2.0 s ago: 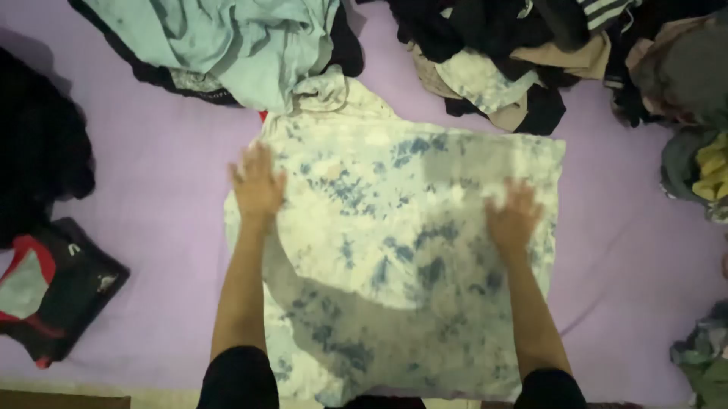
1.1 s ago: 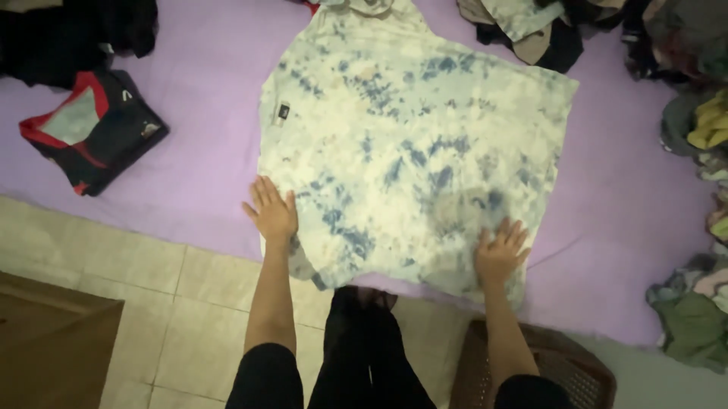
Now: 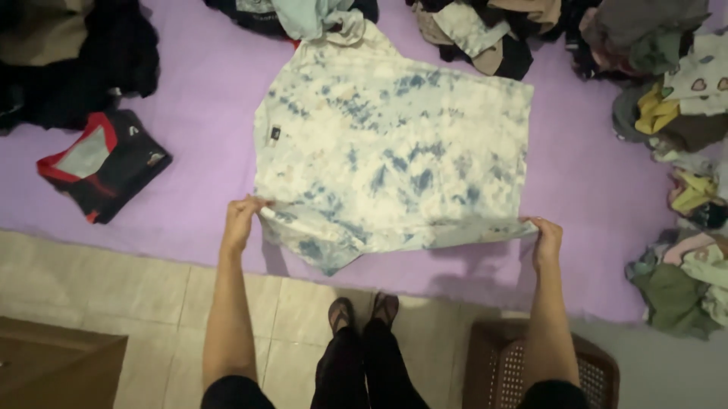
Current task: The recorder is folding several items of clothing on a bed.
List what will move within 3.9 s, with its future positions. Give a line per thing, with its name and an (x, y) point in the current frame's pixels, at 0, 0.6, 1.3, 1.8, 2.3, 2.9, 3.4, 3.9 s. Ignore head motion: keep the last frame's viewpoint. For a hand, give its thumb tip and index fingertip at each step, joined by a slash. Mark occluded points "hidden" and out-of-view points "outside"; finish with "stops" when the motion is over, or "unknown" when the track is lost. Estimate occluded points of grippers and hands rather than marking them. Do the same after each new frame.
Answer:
white and blue tie-dye T-shirt: (389, 159) (396, 108) (401, 116) (414, 112) (406, 115) (402, 129) stops
left hand: (259, 202)/(265, 207) (258, 122)/(263, 136) (270, 156)/(248, 152) (323, 151)/(294, 124) (278, 140)/(273, 136) (271, 160)/(269, 163) (274, 160)/(262, 168) (277, 171)/(266, 179)
right hand: (537, 218)/(528, 216) (514, 170)/(515, 180) (509, 195)/(514, 197) (509, 190)/(520, 192) (517, 191)/(521, 193) (525, 197)/(528, 202) (505, 193)/(520, 203) (501, 199)/(519, 206)

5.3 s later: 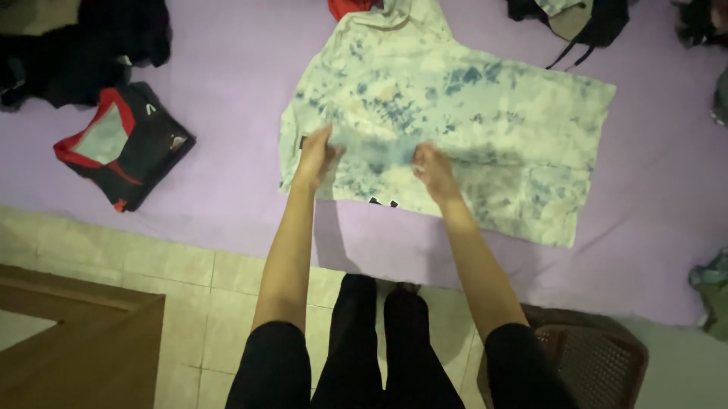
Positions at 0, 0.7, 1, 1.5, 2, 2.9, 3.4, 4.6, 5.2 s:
left hand: (329, 125)/(336, 129) (390, 211)/(391, 203) (388, 211)/(390, 209) (359, 201)/(355, 190) (381, 213)/(376, 206) (314, 176)/(305, 174) (309, 158)/(295, 153) (309, 173)/(299, 169) (280, 176)/(253, 172)
right hand: (423, 145)/(417, 149) (422, 216)/(429, 207) (427, 221)/(428, 219) (465, 222)/(471, 217) (527, 237)/(542, 235) (490, 181)/(499, 176) (548, 179)/(552, 151) (540, 219)/(543, 224) (543, 220)/(546, 225)

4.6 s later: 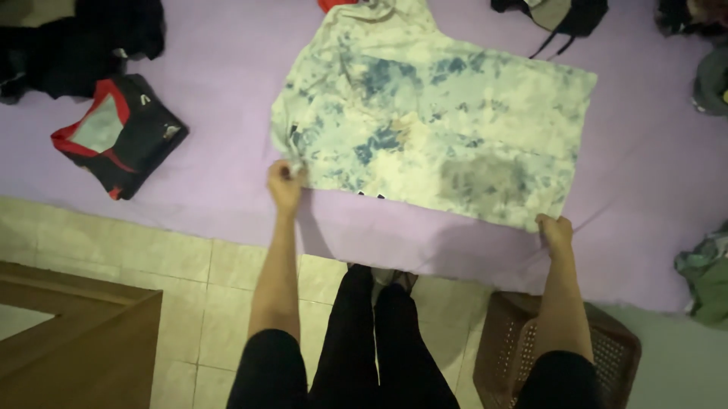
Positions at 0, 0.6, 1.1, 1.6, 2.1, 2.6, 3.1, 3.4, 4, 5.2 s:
white and blue tie-dye T-shirt: (430, 127) (431, 126) (430, 123) (430, 125) (428, 129) (429, 141) (442, 141) (441, 135) stops
left hand: (304, 168)/(293, 164) (274, 171)/(246, 167) (283, 155)/(279, 160) (283, 172)/(268, 171) (328, 169)/(327, 150) (317, 143)/(317, 139) (337, 121)/(361, 135) (328, 111)/(346, 131) (324, 144)/(324, 143) (330, 125)/(326, 126)
right hand: (538, 216)/(541, 220) (541, 216)/(544, 221) (553, 206)/(554, 220) (543, 210)/(558, 225) (494, 208)/(505, 187) (480, 152)/(481, 151) (411, 126)/(422, 106) (416, 180)/(408, 182) (413, 166)/(416, 165) (429, 153)/(429, 160)

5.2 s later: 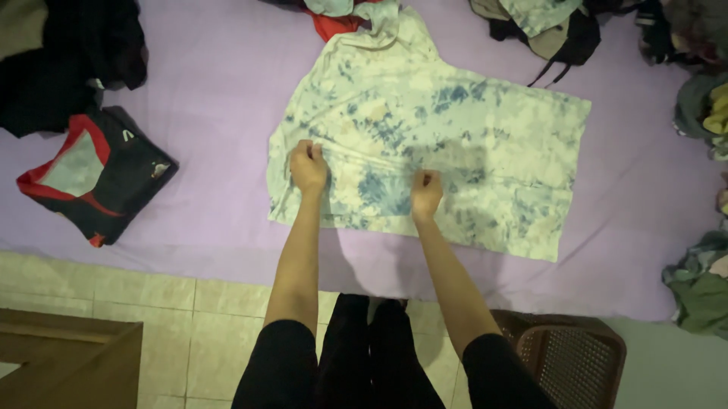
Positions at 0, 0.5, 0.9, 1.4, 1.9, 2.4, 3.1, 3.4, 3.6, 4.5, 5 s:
white and blue tie-dye T-shirt: (427, 155) (427, 156) (428, 143) (411, 144) (428, 157) (427, 177) (413, 180) (406, 172) (408, 168) (414, 170) (419, 176)
left hand: (319, 144)/(315, 144) (344, 169)/(332, 147) (367, 68)/(354, 43) (369, 27)/(352, 12) (340, 92)/(339, 77) (342, 158)/(333, 172) (275, 116)/(284, 123) (295, 88)/(294, 103) (272, 82)/(268, 88) (277, 119)/(257, 115) (301, 158)/(307, 147)
right hand: (418, 169)/(418, 176) (386, 190)/(395, 165) (513, 98)/(527, 81) (564, 107)/(564, 99) (578, 145)/(579, 142) (567, 194)/(570, 187) (560, 170)/(565, 166) (544, 161)/(561, 149) (545, 156)/(561, 145) (529, 161)/(544, 152) (509, 161)/(529, 150)

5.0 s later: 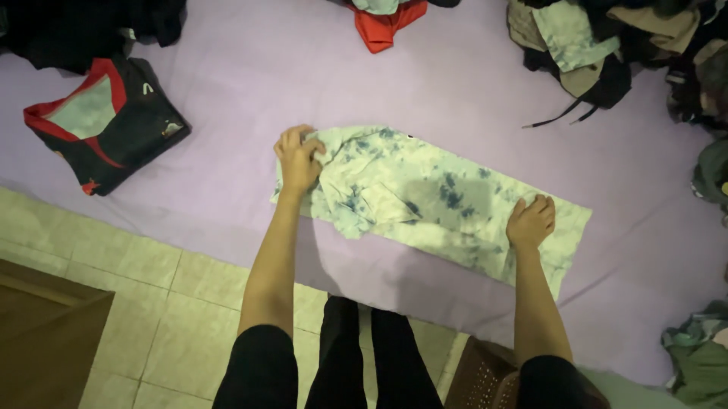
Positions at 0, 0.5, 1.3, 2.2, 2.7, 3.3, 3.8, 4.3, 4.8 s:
white and blue tie-dye T-shirt: (428, 199) (426, 196) (443, 178) (425, 195) (425, 210) (425, 216) (428, 215) stops
left hand: (314, 159)/(322, 149) (298, 130)/(286, 123) (352, 187)/(339, 172) (341, 196)/(318, 199) (327, 210)/(325, 220) (299, 168)/(298, 170) (313, 129)/(315, 121) (323, 129)/(315, 134) (354, 154)/(348, 134)
right hand: (519, 200)/(540, 193) (519, 200)/(540, 194) (491, 209)/(521, 198) (543, 252)/(543, 259) (552, 266)/(556, 269) (551, 250)/(561, 254) (543, 210)/(555, 207) (546, 208)/(555, 205) (523, 221)/(539, 207)

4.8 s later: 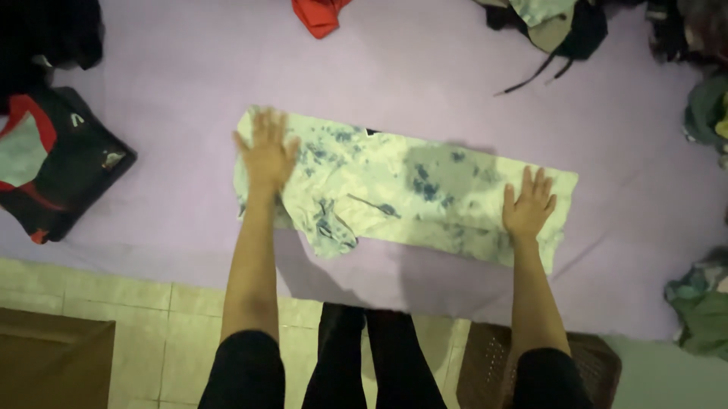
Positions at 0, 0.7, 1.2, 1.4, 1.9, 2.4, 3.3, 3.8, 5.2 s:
white and blue tie-dye T-shirt: (400, 191) (400, 210) (391, 204) (388, 205) (394, 210) (389, 212) (387, 208) (386, 194) (375, 209)
left hand: (299, 140)/(288, 117) (287, 222)/(290, 215) (296, 265)/(299, 237) (290, 271)/(303, 253) (327, 267)/(318, 249) (303, 269)/(305, 254) (285, 247)/(285, 243) (263, 165)/(263, 165) (278, 163)/(267, 148)
right hand: (507, 186)/(524, 167) (495, 250)/(510, 241) (344, 237)/(341, 215) (360, 252)/(354, 255) (343, 267)/(350, 261) (374, 245)/(365, 239) (384, 228)/(374, 228) (373, 165)/(378, 164) (322, 183)/(318, 167)

